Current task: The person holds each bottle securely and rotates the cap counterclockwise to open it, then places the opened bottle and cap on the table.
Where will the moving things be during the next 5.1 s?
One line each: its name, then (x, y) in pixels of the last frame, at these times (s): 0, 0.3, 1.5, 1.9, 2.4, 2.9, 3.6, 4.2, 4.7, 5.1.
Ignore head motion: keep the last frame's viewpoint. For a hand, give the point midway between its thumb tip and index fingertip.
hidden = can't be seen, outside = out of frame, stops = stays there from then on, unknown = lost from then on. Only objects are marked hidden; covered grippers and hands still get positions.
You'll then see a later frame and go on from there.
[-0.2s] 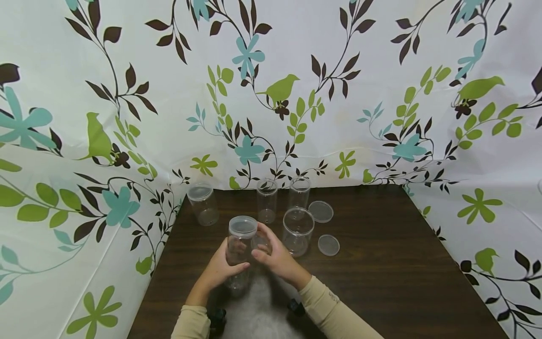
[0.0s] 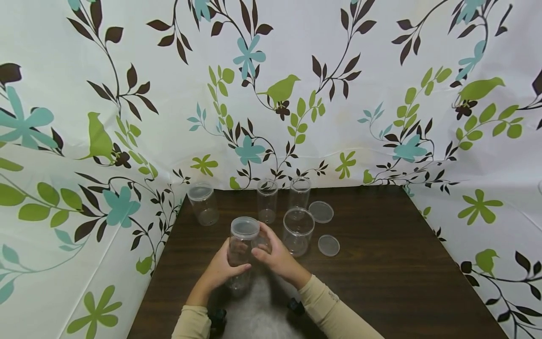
narrow clear plastic jar: (241, 256) (248, 263) (240, 255) (244, 259) (247, 261) (243, 259) (245, 259) (240, 252) (232, 223) (239, 210)
small translucent lid: (245, 226) (255, 233) (243, 225) (250, 231) (255, 232) (249, 228) (251, 231) (263, 221) (289, 226) (303, 231)
left hand: (243, 256) (250, 260) (242, 255) (247, 258) (251, 259) (245, 256) (247, 258) (241, 254) (229, 225) (234, 212)
right hand: (250, 236) (249, 236) (250, 237) (249, 236) (250, 233) (253, 232) (247, 232) (259, 220) (287, 225) (301, 230)

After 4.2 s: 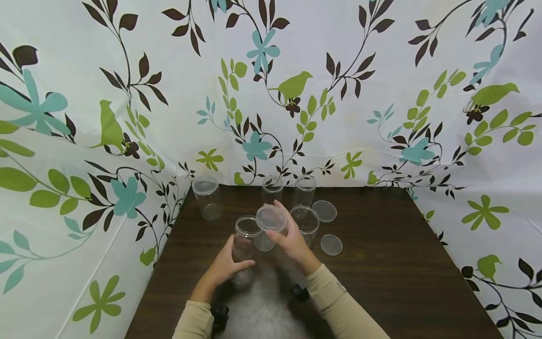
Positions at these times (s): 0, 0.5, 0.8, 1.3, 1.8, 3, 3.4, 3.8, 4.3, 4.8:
narrow clear plastic jar: (245, 249) (237, 218) (244, 205) (247, 198) stops
small translucent lid: (271, 218) (296, 224) (311, 229) (347, 221) (355, 222) (345, 229) stops
wide clear plastic jar: (208, 201) (208, 201) (208, 201) (208, 201) (208, 201) (208, 201) (208, 201) (208, 197) (211, 203) (204, 237)
large translucent lid: (205, 185) (205, 185) (205, 185) (205, 185) (205, 185) (205, 185) (205, 185) (206, 184) (208, 186) (199, 215)
left hand: (246, 250) (234, 221) (239, 208) (242, 201) (243, 199) (237, 224) (199, 210) (203, 199) (203, 203) (199, 235)
right hand: (268, 217) (295, 223) (309, 229) (348, 222) (354, 220) (344, 231) stops

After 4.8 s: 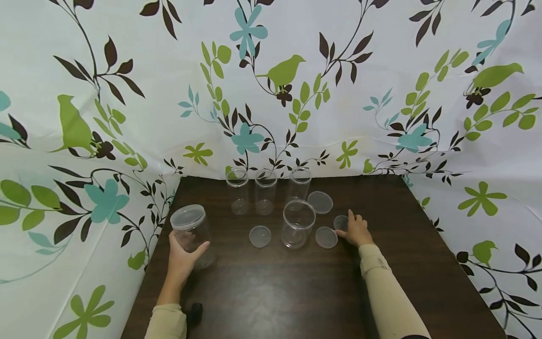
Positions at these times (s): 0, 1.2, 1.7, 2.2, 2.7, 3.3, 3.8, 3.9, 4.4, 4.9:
wide clear plastic jar: (195, 238) (250, 255) (254, 254) (254, 265) (252, 248) (256, 250) (255, 270) (257, 272) (250, 250) (251, 251)
large translucent lid: (188, 217) (253, 231) (260, 229) (260, 237) (257, 224) (262, 225) (261, 239) (262, 240) (255, 225) (257, 227)
left hand: (189, 237) (247, 249) (252, 248) (255, 258) (249, 241) (254, 244) (255, 260) (256, 261) (248, 244) (250, 245)
right hand: (343, 223) (252, 232) (252, 231) (251, 239) (255, 225) (255, 226) (253, 242) (254, 243) (256, 226) (251, 226)

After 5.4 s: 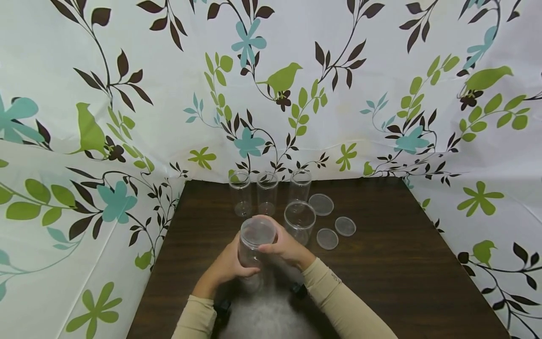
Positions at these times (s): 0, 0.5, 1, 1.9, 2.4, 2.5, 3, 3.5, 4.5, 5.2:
wide clear plastic jar: (253, 260) (254, 256) (252, 245) (252, 261) (254, 263) (252, 261) (246, 247) (249, 253) (252, 267) (252, 263)
large translucent lid: (258, 232) (253, 229) (256, 223) (255, 233) (255, 236) (253, 233) (248, 224) (252, 230) (255, 241) (253, 236)
left hand: (253, 252) (252, 249) (250, 240) (252, 255) (252, 256) (251, 255) (244, 241) (249, 248) (251, 259) (249, 255)

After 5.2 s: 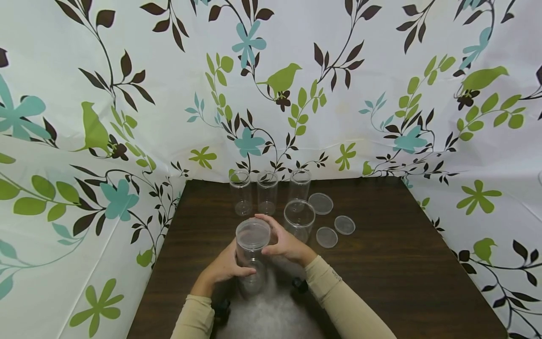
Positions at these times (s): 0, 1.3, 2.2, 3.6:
wide clear plastic jar: (252, 261) (235, 242) (207, 205) (208, 198)
large translucent lid: (253, 234) (278, 206) (327, 204) (347, 201)
left hand: (250, 253) (233, 240) (201, 207) (202, 206)
right hand: (254, 234) (279, 206) (331, 199) (347, 200)

